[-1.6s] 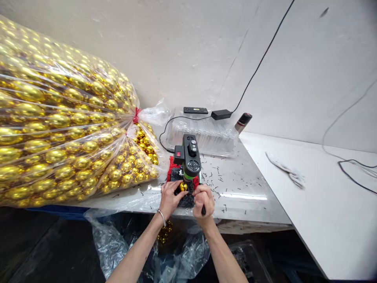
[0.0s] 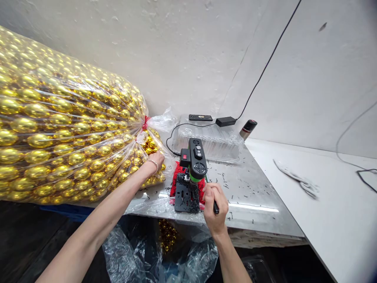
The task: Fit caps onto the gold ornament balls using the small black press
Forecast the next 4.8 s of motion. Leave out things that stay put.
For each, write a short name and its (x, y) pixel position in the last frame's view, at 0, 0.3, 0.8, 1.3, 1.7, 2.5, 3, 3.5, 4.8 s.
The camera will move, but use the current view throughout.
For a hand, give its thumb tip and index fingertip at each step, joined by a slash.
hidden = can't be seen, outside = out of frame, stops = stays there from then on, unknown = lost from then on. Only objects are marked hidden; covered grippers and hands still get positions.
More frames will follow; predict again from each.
black press lever handle: (216, 208) (216, 208) (215, 209) (216, 209) (215, 210) (207, 215) (218, 206) (217, 206) (213, 212)
gold ornament ball: hidden (158, 155) (179, 190) (187, 189) (187, 192) (189, 192) (188, 192) hidden hidden
gold ornament ball: hidden hidden (172, 200) hidden hidden hidden hidden (167, 259) (189, 191)
left hand: (163, 164)/(162, 160) (168, 155)/(166, 151) (181, 187)/(181, 184) (189, 192)/(187, 184) (189, 196)/(188, 188) (191, 195)/(188, 187) (190, 196)/(189, 187) (175, 234)/(178, 244) (190, 195)/(189, 187)
right hand: (209, 191)/(204, 201) (209, 191)/(203, 199) (209, 192)/(204, 201) (208, 193)/(203, 200) (208, 194)/(202, 201) (204, 203)/(199, 206) (211, 189)/(206, 200) (210, 189)/(206, 200) (206, 197)/(202, 204)

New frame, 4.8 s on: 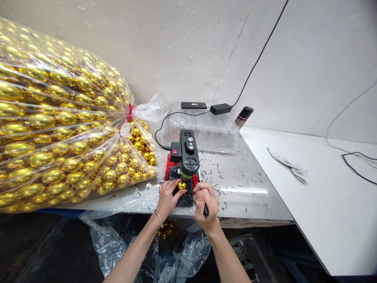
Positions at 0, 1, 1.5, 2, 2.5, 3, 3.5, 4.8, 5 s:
black press lever handle: (206, 210) (212, 204) (209, 207) (208, 207) (208, 207) (207, 207) (209, 207) (199, 210) (213, 202)
gold ornament ball: (182, 185) (175, 212) hidden hidden hidden hidden hidden hidden hidden
gold ornament ball: hidden hidden hidden hidden (153, 154) (168, 186) (178, 184) (182, 185) (180, 186)
left hand: (183, 189)/(182, 180) (177, 217)/(177, 202) (155, 164)/(158, 163) (157, 162)/(156, 162) (155, 152)/(157, 151) (165, 182)/(168, 180) (182, 186)/(177, 180) (184, 189)/(182, 180) (183, 192)/(180, 182)
right hand: (199, 194)/(194, 202) (203, 184)/(199, 197) (201, 189)/(196, 200) (201, 189)/(195, 196) (201, 189)/(195, 197) (201, 190)/(196, 199) (201, 189)/(195, 197) (196, 198)/(190, 204) (204, 185)/(198, 197)

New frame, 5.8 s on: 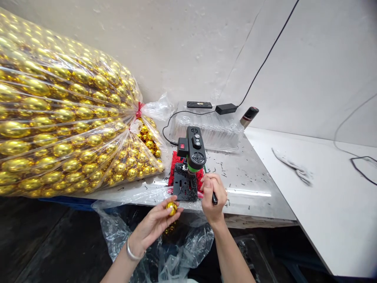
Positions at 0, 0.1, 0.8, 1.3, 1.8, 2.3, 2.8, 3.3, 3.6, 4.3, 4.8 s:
black press lever handle: (214, 199) (214, 199) (213, 200) (213, 201) (212, 201) (206, 205) (213, 201) stops
gold ornament ball: (171, 208) (175, 196) (183, 182) (185, 182) (187, 181) (187, 182) (187, 182) (181, 214) hidden hidden hidden
left hand: (173, 210)/(176, 198) (176, 194)/(178, 188) (186, 184)/(183, 177) (188, 185)/(186, 177) (189, 185)/(187, 177) (189, 185)/(187, 177) (189, 184)/(188, 176) (176, 211)/(179, 199) (156, 152)/(160, 152) (165, 155)/(162, 151) (165, 160)/(168, 155)
right hand: (207, 182)/(203, 192) (207, 182)/(203, 192) (206, 185)/(201, 195) (206, 185)/(200, 194) (206, 185)/(200, 194) (203, 193)/(197, 196) (209, 185)/(201, 193) stops

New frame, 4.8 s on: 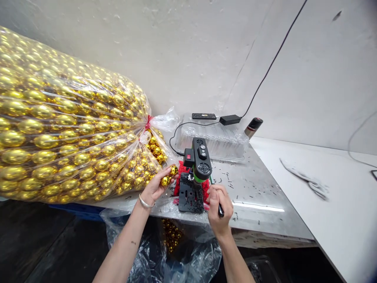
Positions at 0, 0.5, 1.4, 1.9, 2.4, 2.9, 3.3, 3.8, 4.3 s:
black press lever handle: (220, 211) (220, 211) (214, 216) (212, 217) (225, 204) (221, 211) (220, 211) (220, 212) (212, 217)
gold ornament ball: (173, 170) (183, 186) (192, 192) (192, 191) (188, 196) hidden hidden hidden hidden
gold ornament ball: (166, 180) (178, 198) hidden hidden hidden (178, 246) (184, 190) (192, 191) (192, 192)
left hand: (172, 170)/(175, 165) (186, 186)/(185, 182) (195, 196)/(193, 188) (195, 195)/(193, 188) (194, 202)/(190, 194) (183, 249)/(183, 234) (188, 190)/(185, 184) (194, 194)/(193, 186) (195, 195)/(193, 187)
right hand: (214, 193)/(209, 203) (214, 194)/(209, 204) (209, 201)/(204, 207) (210, 204)/(203, 208) (217, 188)/(211, 200) (214, 193)/(209, 203) (214, 194)/(208, 203) (212, 195)/(208, 204) (209, 204)/(203, 208)

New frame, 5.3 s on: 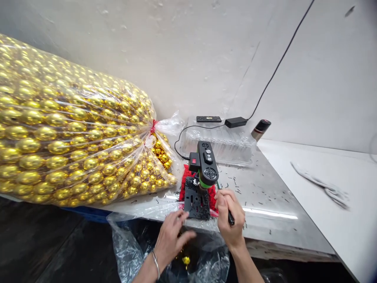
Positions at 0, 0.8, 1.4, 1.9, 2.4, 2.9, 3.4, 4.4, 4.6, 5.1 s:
black press lever handle: (231, 219) (228, 221) (228, 221) (228, 221) (228, 221) (228, 222) (225, 223) (224, 224) (236, 211) (229, 219)
gold ornament ball: hidden hidden (168, 156) (187, 192) (191, 194) (196, 197) (198, 197) (198, 197) (197, 197) hidden
gold ornament ball: hidden hidden hidden (178, 203) hidden hidden hidden hidden hidden (172, 275)
left hand: (193, 233)/(190, 213) (167, 161)/(169, 160) (173, 157)/(170, 154) (186, 190)/(189, 186) (196, 196)/(194, 188) (199, 201)/(196, 192) (201, 201)/(196, 194) (202, 201)/(197, 195) (200, 201)/(195, 194) (182, 248)/(182, 257)
right hand: (221, 200)/(215, 206) (220, 202)/(214, 210) (219, 202)/(215, 211) (220, 202)/(215, 211) (219, 203)/(213, 211) (218, 204)/(214, 213) (218, 206)/(212, 214) (218, 205)/(212, 214) (226, 193)/(219, 202) (222, 200)/(216, 210)

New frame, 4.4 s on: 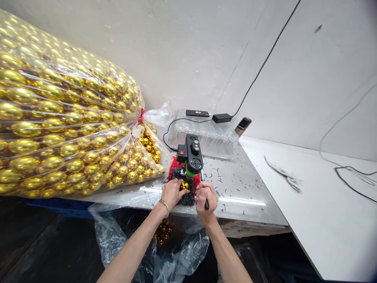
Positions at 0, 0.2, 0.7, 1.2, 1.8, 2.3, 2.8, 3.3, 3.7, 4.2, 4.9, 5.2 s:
black press lever handle: (207, 204) (217, 192) (212, 199) (211, 201) (211, 201) (210, 202) (204, 206) (202, 206) (214, 196) (212, 199) stops
gold ornament ball: hidden hidden (157, 256) (170, 198) (177, 186) (184, 184) (185, 185) (185, 185) (178, 202) hidden hidden hidden
gold ornament ball: hidden hidden hidden hidden hidden hidden hidden hidden hidden hidden (159, 148) (170, 175)
left hand: (188, 189)/(184, 184) (186, 189)/(182, 182) (168, 231)/(167, 240) (169, 191)/(175, 191) (179, 184)/(176, 180) (186, 187)/(185, 179) (187, 189)/(186, 181) (187, 189)/(186, 180) (181, 208)/(181, 194) (161, 158)/(163, 159) (162, 146)/(162, 146) (169, 174)/(172, 170)
right hand: (203, 189)/(197, 197) (210, 177)/(203, 186) (207, 183)/(201, 192) (206, 186)/(199, 193) (205, 186)/(199, 193) (204, 187)/(199, 195) (201, 195)/(195, 198) (200, 194)/(194, 198) (208, 180)/(202, 190) (206, 184)/(201, 191) stops

